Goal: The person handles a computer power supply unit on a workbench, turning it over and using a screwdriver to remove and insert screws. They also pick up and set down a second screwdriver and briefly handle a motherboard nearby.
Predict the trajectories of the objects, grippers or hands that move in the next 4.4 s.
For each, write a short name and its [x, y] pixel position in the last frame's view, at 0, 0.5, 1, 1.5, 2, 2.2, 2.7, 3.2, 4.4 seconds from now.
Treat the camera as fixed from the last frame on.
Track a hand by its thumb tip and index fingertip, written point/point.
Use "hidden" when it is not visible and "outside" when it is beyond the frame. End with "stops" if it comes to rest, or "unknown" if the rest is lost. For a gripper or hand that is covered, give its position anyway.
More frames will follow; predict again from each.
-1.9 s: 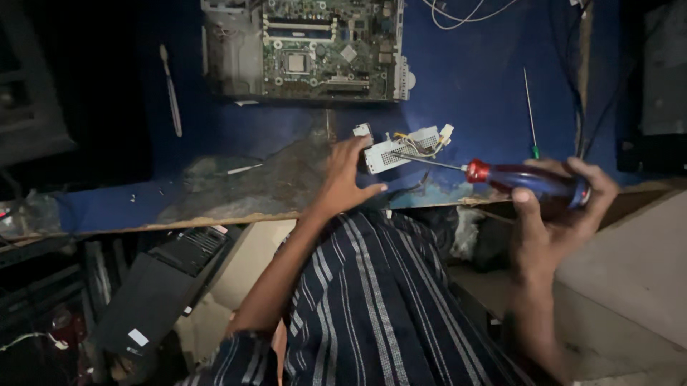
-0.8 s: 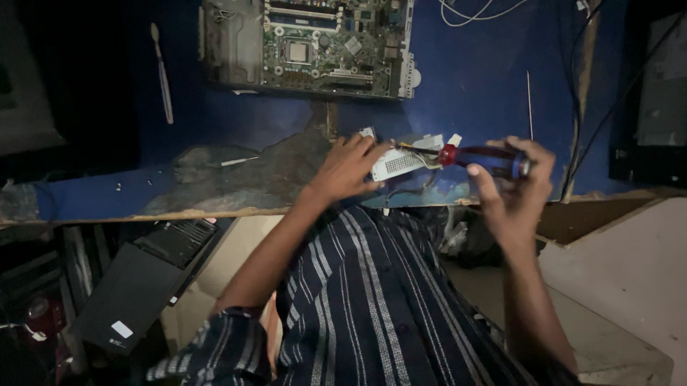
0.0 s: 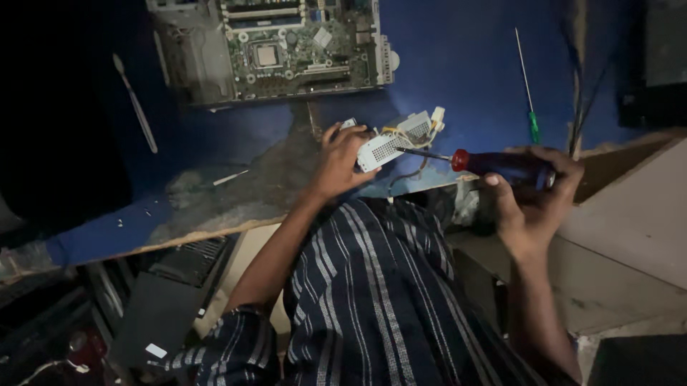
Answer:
red and blue handled screwdriver: [478, 163] [471, 154] [437, 154] [429, 146] [400, 145] [400, 143] [411, 141] [410, 146] [415, 146]
right hand: [490, 174]/[538, 159] [483, 164]/[531, 146] [448, 164]/[486, 138] [435, 157]/[469, 130] [398, 164]/[419, 137] [401, 166]/[419, 133] [417, 159]/[439, 128] [417, 163]/[441, 132] [422, 161]/[445, 135]

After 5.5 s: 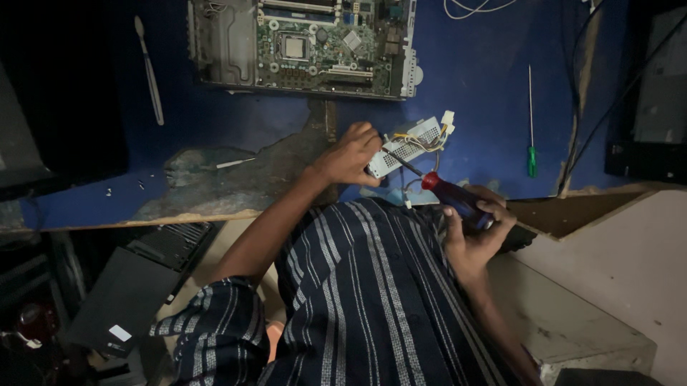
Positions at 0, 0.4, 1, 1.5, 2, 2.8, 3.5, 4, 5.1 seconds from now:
red and blue handled screwdriver: [440, 189] [440, 189] [440, 190] [439, 190] [434, 178] [427, 173] [424, 165] [425, 168] [439, 134]
silver power supply unit with wires: [405, 148] [404, 149] [404, 148] [405, 148] [405, 149] [407, 147] [406, 148] [407, 148] [392, 135]
left hand: [378, 181]/[374, 150] [378, 183]/[375, 148] [378, 182]/[375, 148] [378, 182]/[375, 148] [378, 182]/[376, 149] [378, 182]/[377, 148] [379, 182]/[378, 149] [379, 181]/[379, 148] [341, 146]/[340, 136]
right hand: [446, 208]/[482, 206] [446, 208]/[481, 204] [447, 209]/[482, 206] [446, 209]/[481, 205] [438, 194]/[471, 180] [434, 192]/[459, 175] [426, 186]/[447, 159] [431, 186]/[452, 161] [461, 136]/[493, 112]

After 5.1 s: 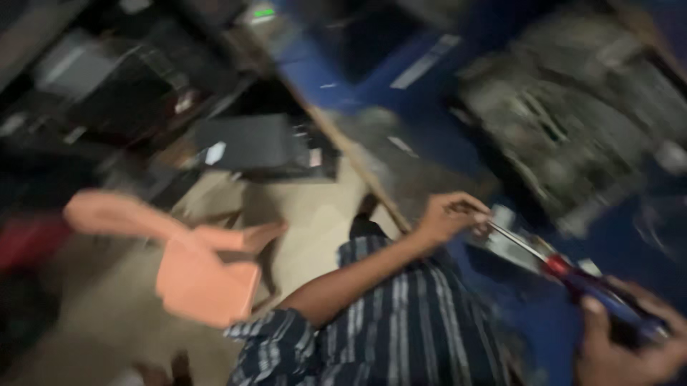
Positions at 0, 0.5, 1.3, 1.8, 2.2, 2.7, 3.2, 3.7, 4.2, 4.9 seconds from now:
red and blue handled screwdriver: [571, 277] [562, 276] [547, 276] [581, 306] [614, 298] [605, 278] [592, 265] [572, 251] [568, 240] [579, 249]
left hand: [481, 215]/[485, 210] [382, 200]/[387, 199] [437, 246]/[440, 244] [467, 264]/[469, 255] [485, 259]/[488, 226] [475, 246]/[492, 220] [471, 246]/[490, 227] [467, 248]/[490, 230] [464, 247]/[491, 228] [473, 248]/[505, 219]

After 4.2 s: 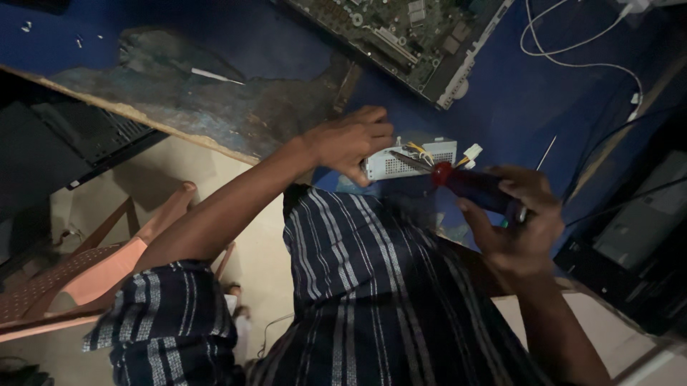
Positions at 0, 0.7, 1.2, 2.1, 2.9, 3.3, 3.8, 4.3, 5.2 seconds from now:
red and blue handled screwdriver: [457, 179] [471, 181] [531, 234] [540, 253] [494, 196] [465, 188] [459, 187] stops
left hand: [360, 182]/[380, 147] [369, 183]/[390, 134] [390, 179]/[392, 151] [395, 195]/[392, 182] [388, 178]/[384, 135] [387, 176]/[381, 147] stops
right hand: [456, 198]/[515, 190] [475, 203]/[540, 191] [549, 256]/[630, 260] [553, 266]/[666, 276] [496, 204]/[582, 203] [466, 198]/[536, 186] [459, 197]/[520, 185] [453, 199]/[512, 190] [458, 196]/[518, 185]

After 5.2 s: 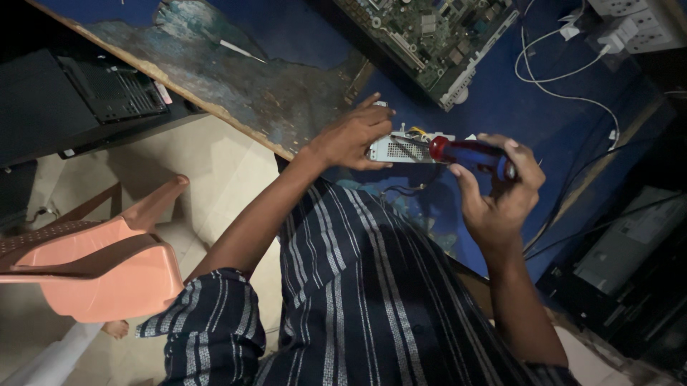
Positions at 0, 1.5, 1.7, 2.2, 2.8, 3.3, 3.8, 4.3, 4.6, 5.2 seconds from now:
left hand: [388, 166]/[384, 136] [386, 165]/[382, 137] [388, 167]/[386, 131] [388, 141]/[387, 134] [392, 142]/[392, 133] [391, 140]/[393, 132] [390, 139]/[396, 130] [388, 140]/[390, 134] [387, 135]/[389, 130] [389, 134]/[390, 130]
right hand: [451, 165]/[506, 142] [438, 164]/[488, 139] [437, 163]/[485, 140] [439, 166]/[490, 143] [444, 167]/[496, 144] [440, 164]/[490, 142] [444, 165]/[489, 144] [444, 168]/[495, 149] [455, 171]/[519, 153] [460, 174]/[525, 159]

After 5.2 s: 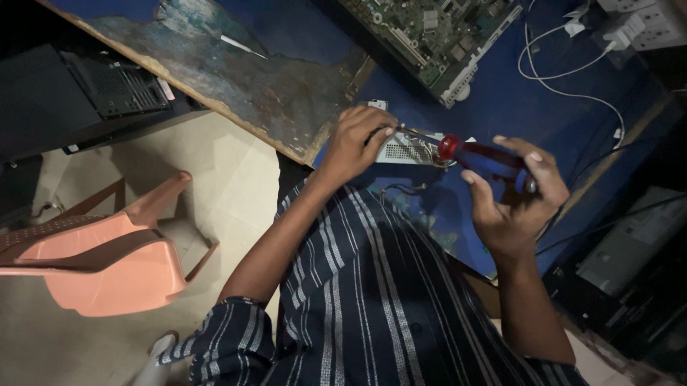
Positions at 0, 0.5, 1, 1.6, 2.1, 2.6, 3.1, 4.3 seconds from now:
red and blue handled screwdriver: [464, 153] [466, 152] [471, 148] [478, 143] [485, 151] [473, 161] [462, 152] [450, 154]
left hand: [391, 130]/[392, 125] [393, 129]/[395, 124] [395, 130]/[393, 124] [392, 133]/[388, 126] [378, 181]/[390, 120] [370, 172]/[384, 139] stops
right hand: [462, 171]/[528, 157] [464, 172]/[533, 156] [470, 165]/[547, 144] [481, 156]/[565, 130] [488, 164]/[573, 142] [475, 179]/[552, 155] [463, 167]/[529, 141] [447, 169]/[504, 139]

